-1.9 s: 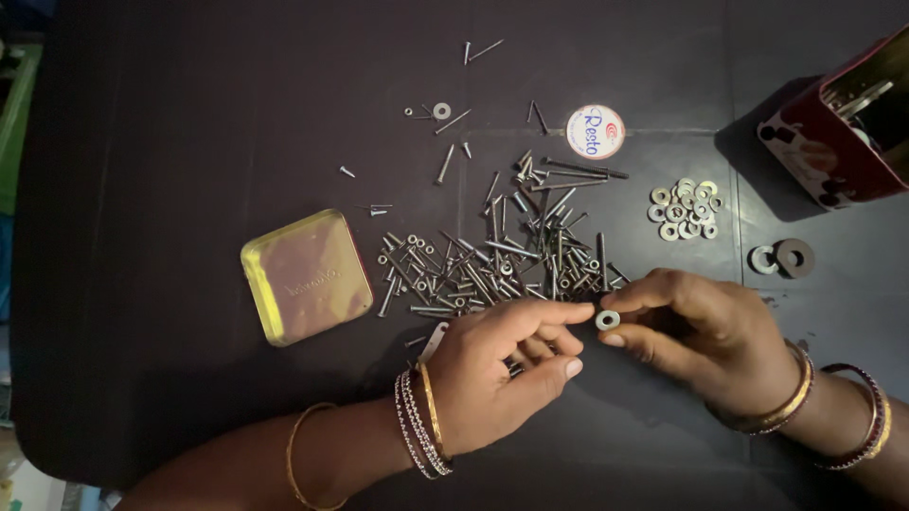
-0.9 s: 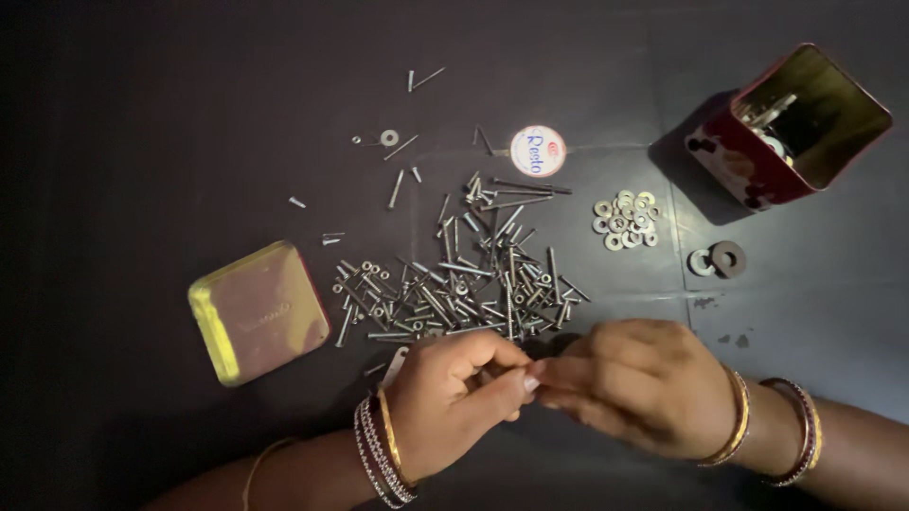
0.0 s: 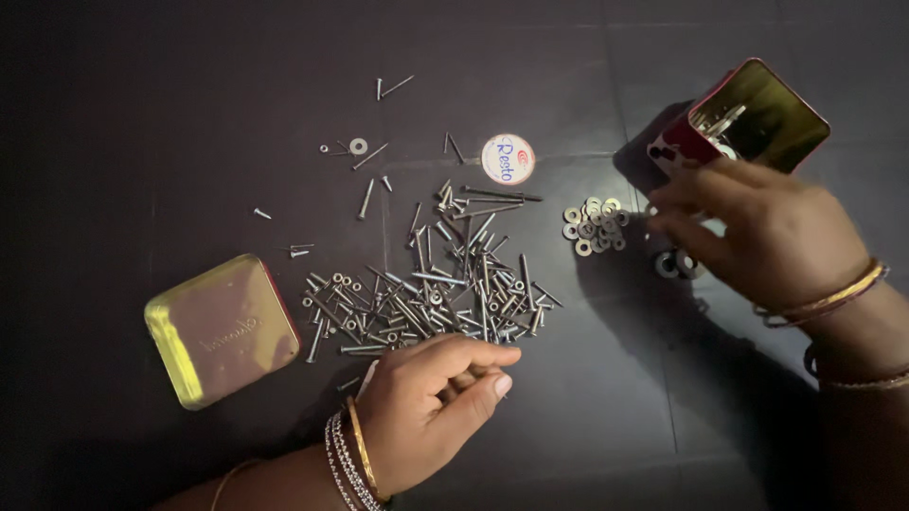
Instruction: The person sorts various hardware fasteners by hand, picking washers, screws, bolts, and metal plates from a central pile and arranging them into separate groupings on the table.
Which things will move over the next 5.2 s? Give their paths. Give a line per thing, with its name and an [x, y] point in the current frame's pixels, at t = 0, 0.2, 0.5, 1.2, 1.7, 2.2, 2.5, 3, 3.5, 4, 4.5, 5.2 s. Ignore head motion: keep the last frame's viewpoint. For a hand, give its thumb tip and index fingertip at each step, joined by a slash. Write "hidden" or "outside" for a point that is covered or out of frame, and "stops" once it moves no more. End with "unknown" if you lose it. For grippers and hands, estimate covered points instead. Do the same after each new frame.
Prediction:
small silver washer: [649, 212] [627, 225] [601, 218] [588, 226] stops
small silver washer: [358, 146] [358, 146] [358, 146] [358, 146] [358, 146] hidden hidden hidden hidden hidden hidden [492, 358]
left hand: [501, 385]/[509, 356] [502, 387]/[510, 356] [506, 388]/[514, 360] [501, 387]/[510, 365] [342, 231]/[317, 175] [401, 248]/[361, 156] [407, 264]/[364, 148] [357, 246]/[386, 208] [366, 260]/[366, 234] [361, 246]/[355, 217] [331, 237]/[327, 221] [434, 323]/[495, 299]
right hand: [658, 223]/[667, 199] [645, 241]/[647, 220] [612, 232]/[618, 201] [630, 242]/[631, 212] [586, 389]/[563, 370] [565, 396]/[540, 376] [557, 390]/[540, 373] [556, 383]/[534, 367] [558, 377]/[534, 364] [553, 374]/[528, 361] [559, 366]/[534, 349] [549, 370]/[521, 316]

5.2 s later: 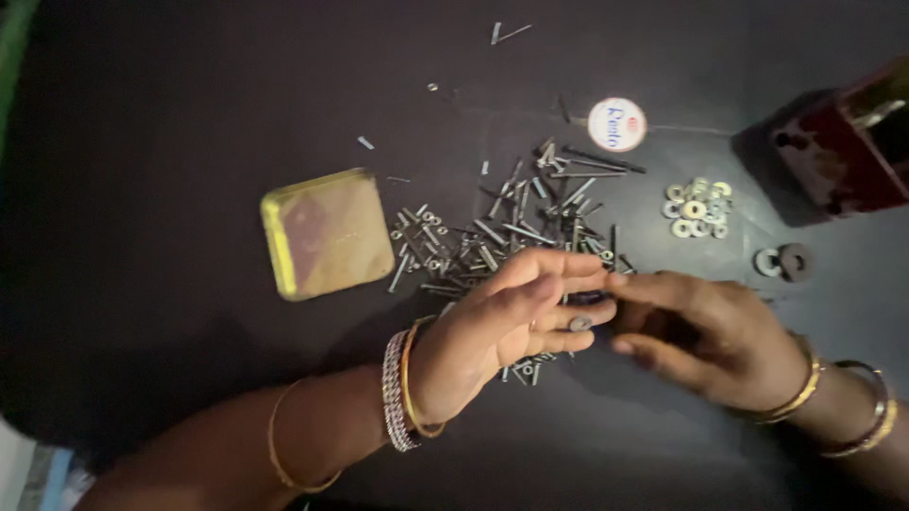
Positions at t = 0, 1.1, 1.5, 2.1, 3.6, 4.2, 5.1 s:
small silver washer: [579, 324] [606, 359] [601, 357] [606, 355] [739, 194] hidden hidden
left hand: [541, 272]/[592, 267] [596, 372]/[607, 370] [588, 362]/[599, 369] [590, 363]/[601, 369] [547, 282]/[564, 273] [495, 272]/[508, 269] [490, 291]/[500, 271]
right hand: [628, 352]/[610, 291] [633, 391]/[631, 362] [627, 377]/[613, 347] [627, 375]/[609, 341] [755, 206]/[770, 190] [637, 412]/[613, 382] [626, 371]/[580, 333]

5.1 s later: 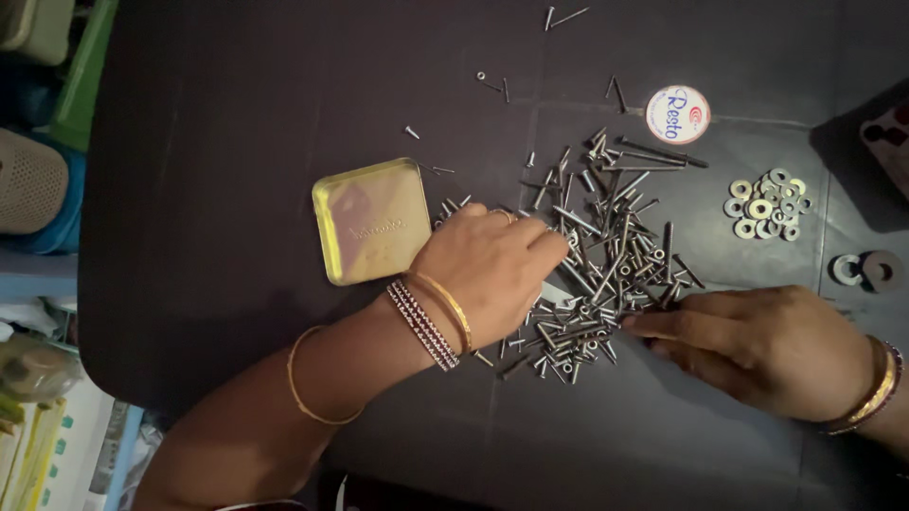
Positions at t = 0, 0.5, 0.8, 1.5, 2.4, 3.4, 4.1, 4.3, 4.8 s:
flat two-hole metal plate: [554, 295] [555, 299] [571, 299] [612, 299] [657, 323] [664, 335] [659, 343] [660, 343] [658, 336]
left hand: [534, 278]/[545, 258] [538, 300]/[538, 279] [536, 308]/[530, 286] [599, 308]/[604, 266] [625, 340]/[614, 346] [623, 344]/[627, 357] [624, 358]/[621, 360] [626, 357]/[620, 361] [618, 354]/[624, 330]
right hand: [676, 365]/[628, 324] [675, 355]/[626, 318] [672, 353]/[629, 313] [676, 325]/[656, 270] [702, 327]/[685, 323] [696, 338]/[679, 303] [694, 346]/[678, 315] [695, 350]/[680, 318] [693, 351]/[691, 338]

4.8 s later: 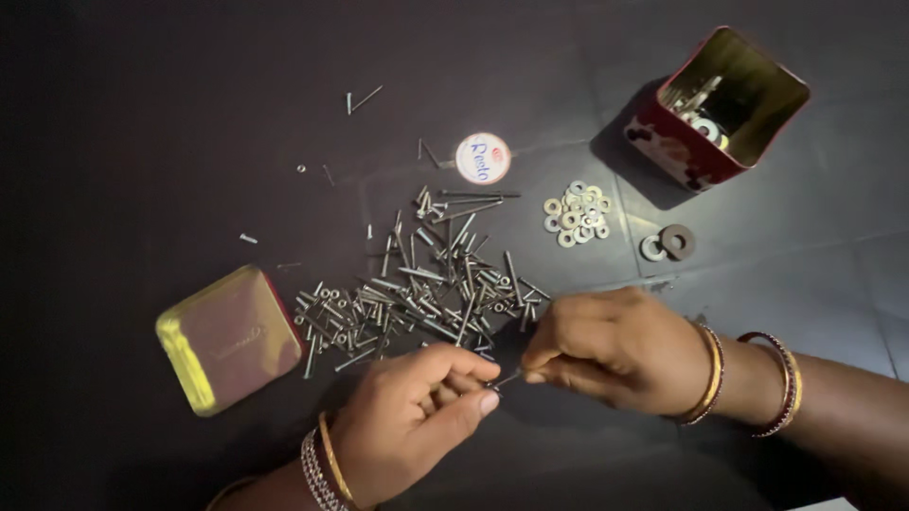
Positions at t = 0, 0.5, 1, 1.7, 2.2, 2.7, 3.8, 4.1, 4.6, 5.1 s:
flat two-hole metal plate: [508, 378] [535, 341] [651, 218] [678, 202] [566, 338] [708, 238] [648, 309] stops
flat two-hole metal plate: hidden hidden hidden hidden hidden [364, 372] [547, 421] [561, 399] [712, 303] [677, 325]
left hand: [486, 402]/[489, 375] [484, 395]/[484, 375] [468, 370]/[469, 354] [443, 335]/[444, 318] [347, 378]/[338, 374] [367, 388]/[354, 384] [527, 454]/[514, 448] [535, 422]/[533, 402] [527, 422]/[520, 408] [536, 424]/[532, 410]
right hand: [545, 379]/[540, 369] [567, 351]/[568, 336] [678, 228]/[665, 208] [709, 189]/[707, 179] [586, 347]/[570, 324] [738, 238]/[752, 229] [613, 418]/[579, 363] [596, 411]/[552, 373] [733, 304]/[707, 269] [720, 305]/[726, 284]

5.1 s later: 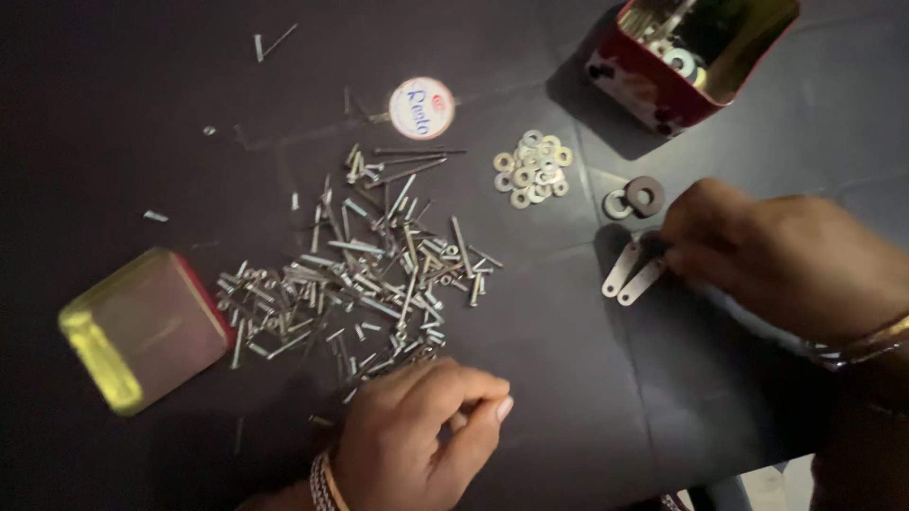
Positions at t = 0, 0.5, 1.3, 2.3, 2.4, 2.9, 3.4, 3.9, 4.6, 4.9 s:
flat two-hole metal plate: [642, 281] [626, 296] [586, 332] stops
long black screw: [420, 152] [420, 152] [420, 152] [474, 191] [499, 229] [506, 253] [513, 276] [523, 284] [523, 284] hidden
long black screw: hidden hidden hidden [378, 196] [378, 196] [419, 283] [463, 377] [485, 381] [498, 379] [533, 286]
left hand: [499, 400]/[494, 387] [267, 288]/[250, 283] [452, 404]/[453, 313] [343, 327]/[340, 301] [336, 325]/[334, 302] [325, 235]/[328, 211] [477, 386]/[463, 383] [499, 384]/[490, 378] [490, 372]/[492, 359] [491, 392]/[480, 325]
right hand: [684, 256]/[689, 234] [632, 288]/[648, 268] [476, 388]/[452, 278] [509, 214]/[520, 201] [537, 249]/[541, 232] [575, 329]/[563, 311] [567, 311]/[562, 284] [548, 396]/[548, 357] [545, 382]/[535, 358] [593, 317]/[573, 281]

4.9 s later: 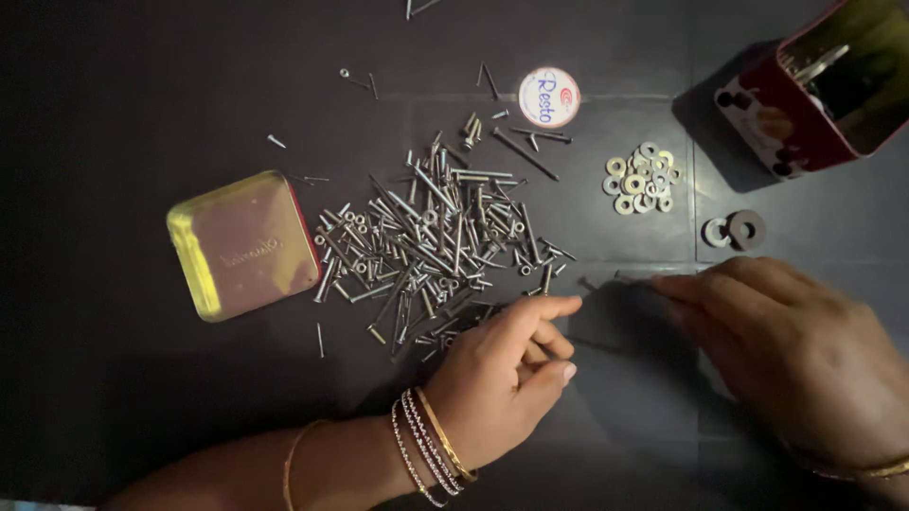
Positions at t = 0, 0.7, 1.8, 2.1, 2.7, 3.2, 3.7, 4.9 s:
long black screw: [639, 280] hidden [629, 259] [626, 255] [618, 264] stops
long dark screw: [525, 155] [525, 155] [525, 155] [525, 155] [525, 155] [525, 155] [486, 167] [563, 334]
left hand: [569, 372]/[572, 306] [562, 357]/[548, 348] [555, 363]/[565, 318] [552, 358]/[562, 315] [433, 215]/[441, 185] [463, 210]/[485, 169] [459, 164]/[462, 150] [524, 342]/[530, 320]
right hand: [684, 325]/[670, 286] [606, 348]/[615, 323] [638, 292]/[657, 275] [640, 297]/[659, 275] [585, 364]/[577, 328] [564, 365]/[561, 327] [565, 367]/[553, 328] [609, 337]/[598, 307]

